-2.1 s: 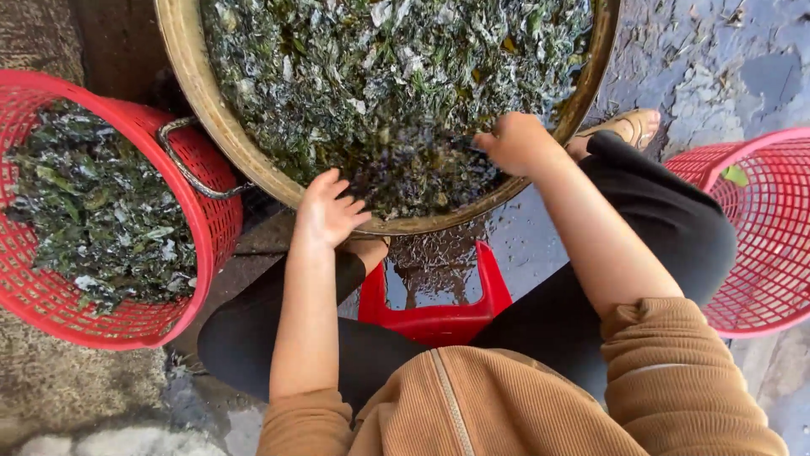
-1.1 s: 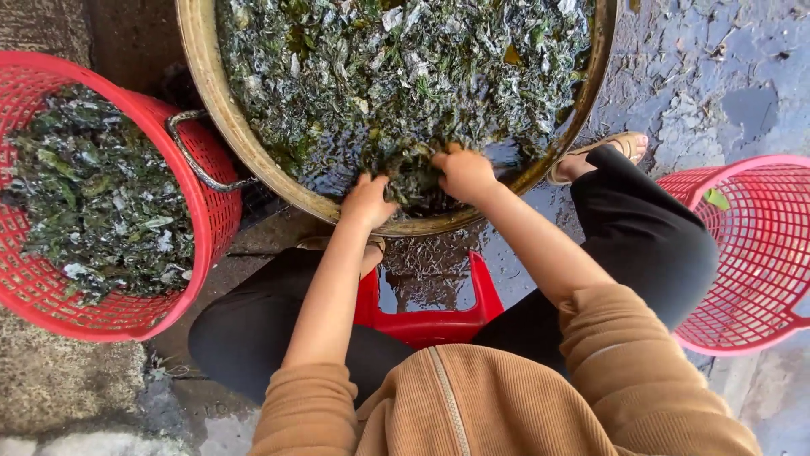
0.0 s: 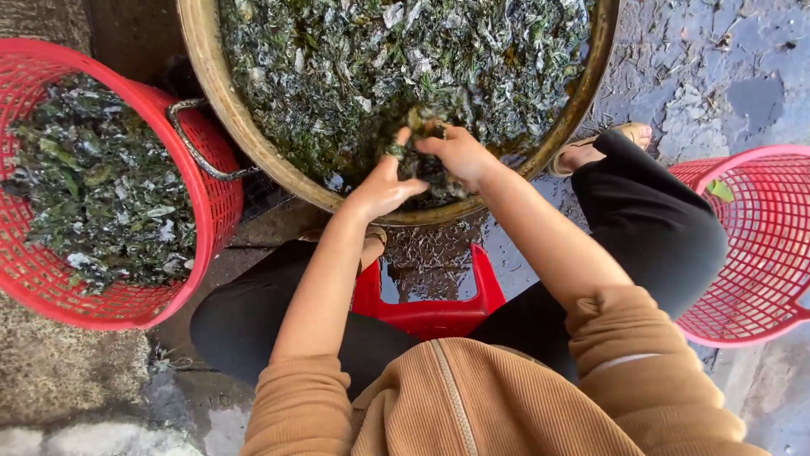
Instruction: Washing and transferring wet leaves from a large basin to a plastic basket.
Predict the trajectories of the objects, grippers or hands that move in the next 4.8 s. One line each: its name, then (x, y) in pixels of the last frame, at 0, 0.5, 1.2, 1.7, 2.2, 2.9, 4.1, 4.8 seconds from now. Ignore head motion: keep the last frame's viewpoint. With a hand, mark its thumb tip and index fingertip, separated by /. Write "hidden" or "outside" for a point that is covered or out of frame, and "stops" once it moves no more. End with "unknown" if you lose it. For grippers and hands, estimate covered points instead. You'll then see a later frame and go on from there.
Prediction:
handful of wet green leaves: (424, 146) (367, 149) (132, 194) hidden hidden hidden hidden hidden
handful of wet green leaves: hidden hidden hidden (430, 160) (423, 171) (133, 177) hidden hidden
small silvery leaf: hidden hidden hidden hidden hidden hidden (60, 188) (112, 210)
left hand: (429, 186)/(407, 146) (374, 163)/(360, 135) (172, 202)/(126, 194) (374, 160)/(374, 170) (410, 174)/(396, 165) (170, 193)/(141, 171) (89, 200)/(76, 179) (101, 220)/(107, 206)
right hand: (419, 146)/(423, 137) (435, 154)/(455, 152) (444, 170)/(454, 153) (463, 138)/(482, 132) (432, 182)/(434, 163) (197, 179)/(203, 180) (52, 171)/(52, 183) (101, 189)/(96, 198)

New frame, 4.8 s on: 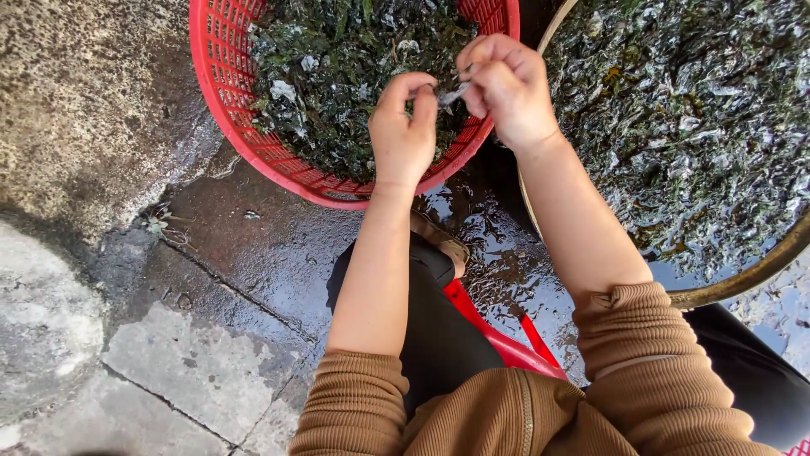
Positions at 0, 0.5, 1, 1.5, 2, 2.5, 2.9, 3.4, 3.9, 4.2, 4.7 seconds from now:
small silvery leaf: (452, 94) (457, 87) (409, 121) hidden hidden hidden hidden hidden hidden hidden hidden
small pale green leaf: hidden hidden hidden hidden hidden hidden (399, 109) (384, 93) (400, 92) (374, 128) hidden
left hand: (428, 92)/(438, 84) (462, 100)/(463, 97) (402, 131)/(405, 118) (388, 126)/(382, 100) (411, 89)/(394, 53) (378, 113)/(381, 100) (370, 111)/(388, 95) (379, 107)/(391, 96) (402, 109)/(406, 107) (366, 131)/(361, 100) (354, 128)/(355, 95)
right hand: (471, 72)/(468, 77) (463, 78)/(459, 85) (564, 177)/(560, 191) (415, 57)/(405, 46) (409, 64)/(409, 70) (534, 86)/(533, 119) (448, 144)/(444, 133) (382, 87)/(383, 82) (415, 64)/(412, 73) (536, 181)/(529, 191) (417, 71)/(408, 65)

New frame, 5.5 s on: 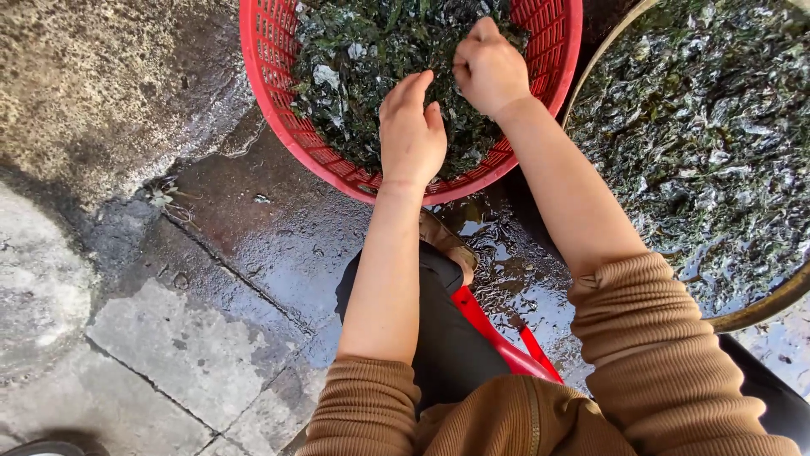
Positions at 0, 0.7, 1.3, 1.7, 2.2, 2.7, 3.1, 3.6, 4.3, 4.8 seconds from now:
small dark green leaf: hidden hidden hidden (480, 108) (484, 98) (493, 90) (499, 103) hidden hidden hidden
left hand: (430, 105)/(428, 72) (440, 107)/(437, 82) (434, 106)/(432, 81) (456, 113)/(463, 85) (473, 105)/(483, 90) (459, 120)/(474, 78) (489, 111)/(497, 105) (430, 117)/(402, 93) (411, 107)/(397, 93) (408, 110)/(398, 92)
right hand: (456, 62)/(458, 62) (484, 83)/(482, 90) (496, 125)/(493, 132) (489, 99)/(480, 98) (495, 84)/(492, 62) (505, 83)/(504, 93) (514, 86)/(513, 101) (517, 238)/(516, 247) (503, 13)/(508, 17) unknown

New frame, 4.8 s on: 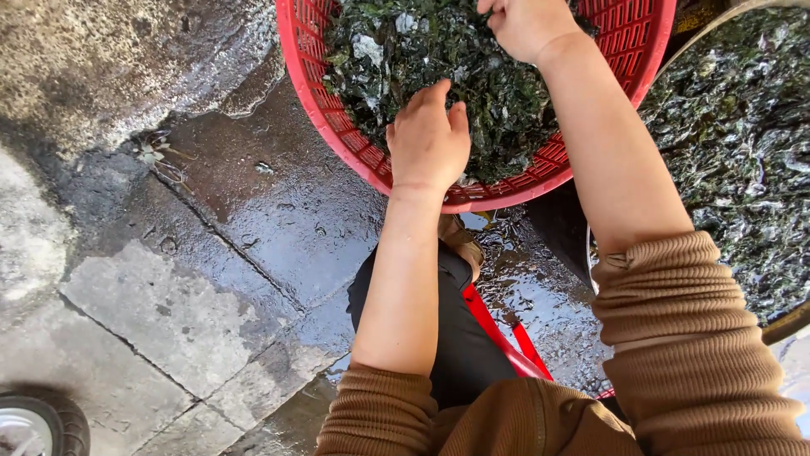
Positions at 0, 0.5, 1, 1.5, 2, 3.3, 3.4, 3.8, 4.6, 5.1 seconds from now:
dark green leaf with stem: hidden hidden hidden hidden hidden (533, 108) (545, 117) (564, 144) (541, 153) (558, 148)
left hand: (459, 104)/(447, 80) (473, 102)/(465, 78) (522, 121)/(527, 109) (445, 104)/(437, 89) (434, 86)/(430, 83) (533, 112)/(544, 98) (548, 119)/(560, 110) (571, 150)/(573, 155) (556, 158)/(553, 164) (559, 154)/(548, 166)

